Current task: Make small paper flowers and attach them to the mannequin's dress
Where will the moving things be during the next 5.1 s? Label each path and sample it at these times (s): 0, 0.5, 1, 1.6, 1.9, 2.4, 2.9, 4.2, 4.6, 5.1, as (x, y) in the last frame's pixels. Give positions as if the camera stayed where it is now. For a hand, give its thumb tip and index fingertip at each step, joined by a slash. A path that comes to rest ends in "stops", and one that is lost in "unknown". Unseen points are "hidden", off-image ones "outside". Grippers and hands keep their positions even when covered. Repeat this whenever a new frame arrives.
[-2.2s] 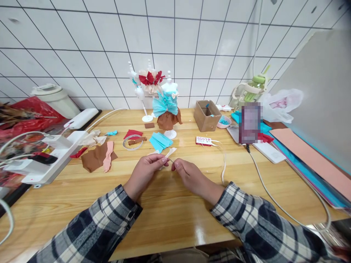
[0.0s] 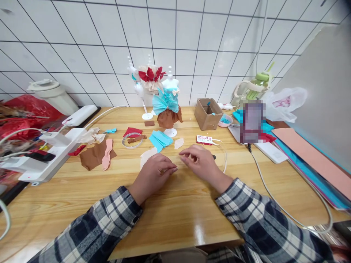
small cream paper scrap: (179, 143) (179, 143) (179, 143) (179, 143) (179, 143) (179, 143) (179, 143) (176, 164) (174, 161) hidden
right hand: (183, 158)/(181, 155) (177, 167)/(177, 168) (180, 163)/(181, 165) (174, 146)/(174, 145) (177, 169)/(174, 167) (179, 169)/(177, 171) (178, 170)/(178, 171) (178, 166)/(175, 164) (178, 167)/(176, 168) (178, 167)/(178, 167)

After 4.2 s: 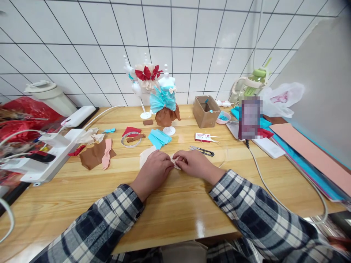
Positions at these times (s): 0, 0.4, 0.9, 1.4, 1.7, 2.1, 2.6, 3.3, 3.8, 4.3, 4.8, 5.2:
small cream paper strip: (175, 165) (174, 162) (175, 164) (175, 164) (175, 165) (175, 165) (171, 165) (170, 157) (173, 163) (173, 162) (173, 162) (169, 152)
left hand: (172, 166)/(174, 168) (172, 165)/(174, 168) (172, 166)/(174, 169) (173, 165)/(175, 169) (174, 165)/(174, 168) (172, 166)/(172, 169) (174, 168)/(176, 164) (165, 159)/(167, 160) (172, 163)/(173, 165) (170, 162)/(170, 164) (170, 163)/(171, 165) (168, 155)/(168, 159)
right hand: (177, 164)/(174, 162) (176, 165)/(175, 166) (177, 165)/(177, 165) (178, 165)/(178, 165) (178, 166)/(179, 166) (178, 164)/(179, 166) (180, 163)/(178, 162) (178, 158)/(174, 146) (176, 161)/(173, 163) (202, 141)/(208, 144) (203, 139)/(204, 141) (178, 156)/(177, 159)

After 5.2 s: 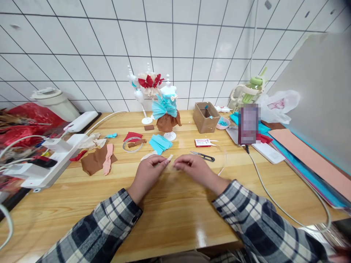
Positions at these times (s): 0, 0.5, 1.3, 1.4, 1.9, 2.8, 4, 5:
small cream paper strip: (170, 158) (172, 161) (175, 163) (175, 163) (174, 163) (180, 186) (175, 164) (178, 175)
left hand: (168, 161)/(169, 165) (170, 163)/(170, 167) (172, 166)/(173, 168) (172, 167)/(173, 168) (172, 166)/(173, 168) (171, 182)/(180, 186) (168, 166)/(171, 166) unknown
right hand: (179, 162)/(177, 165) (171, 167)/(172, 171) (173, 168)/(175, 172) (173, 168)/(177, 172) (172, 167)/(177, 173) (179, 178)/(178, 179) (172, 168)/(171, 168) (178, 167)/(172, 163)

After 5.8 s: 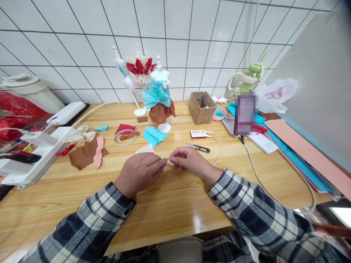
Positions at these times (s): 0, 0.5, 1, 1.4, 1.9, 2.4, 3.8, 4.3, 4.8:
small cream paper strip: (169, 162) (171, 162) (171, 165) (172, 166) (173, 166) (175, 170) (168, 156) (169, 156) (171, 161)
left hand: (164, 165)/(165, 163) (158, 164)/(168, 161) (158, 166)/(169, 165) (160, 165)/(169, 165) (160, 165)/(169, 164) (166, 169)/(172, 169) (168, 159)/(167, 163) (165, 160)/(166, 161) (167, 163)/(170, 165)
right hand: (168, 161)/(171, 161) (173, 158)/(169, 156) (175, 159)/(171, 157) (173, 160)/(173, 161) (173, 163)/(172, 163) (173, 165)/(172, 165) (172, 160)/(171, 161) (173, 160)/(169, 146) (171, 162)/(168, 157)

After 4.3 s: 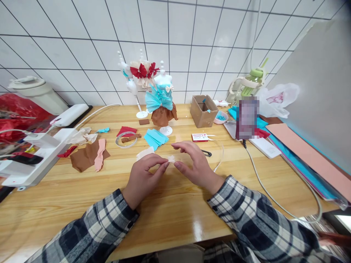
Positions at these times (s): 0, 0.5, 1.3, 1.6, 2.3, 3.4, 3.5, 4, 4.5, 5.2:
black-handled thread snips: (205, 153) (205, 153) (205, 153) (205, 153) (205, 153) (205, 153) (205, 153) (190, 143) (172, 157) (171, 158)
small cream paper strip: (171, 159) (173, 164) (171, 165) (172, 162) (170, 166) (170, 164) (169, 163) (164, 156) stops
left hand: (167, 164)/(168, 165) (169, 167)/(172, 168) (168, 164)/(168, 173) (169, 164)/(170, 165) (170, 168)/(169, 174) (169, 165)/(170, 167) (168, 165)/(169, 166) (165, 157)/(165, 159) (166, 157)/(167, 160) (167, 158)/(167, 161)
right hand: (175, 164)/(171, 150) (173, 166)/(169, 161) (171, 168)/(168, 163) (171, 164)/(169, 157) (171, 168)/(168, 166) (177, 159)/(173, 155) (185, 150)/(185, 148) (189, 150)/(189, 150) (174, 157)/(175, 161) (171, 160)/(173, 161)

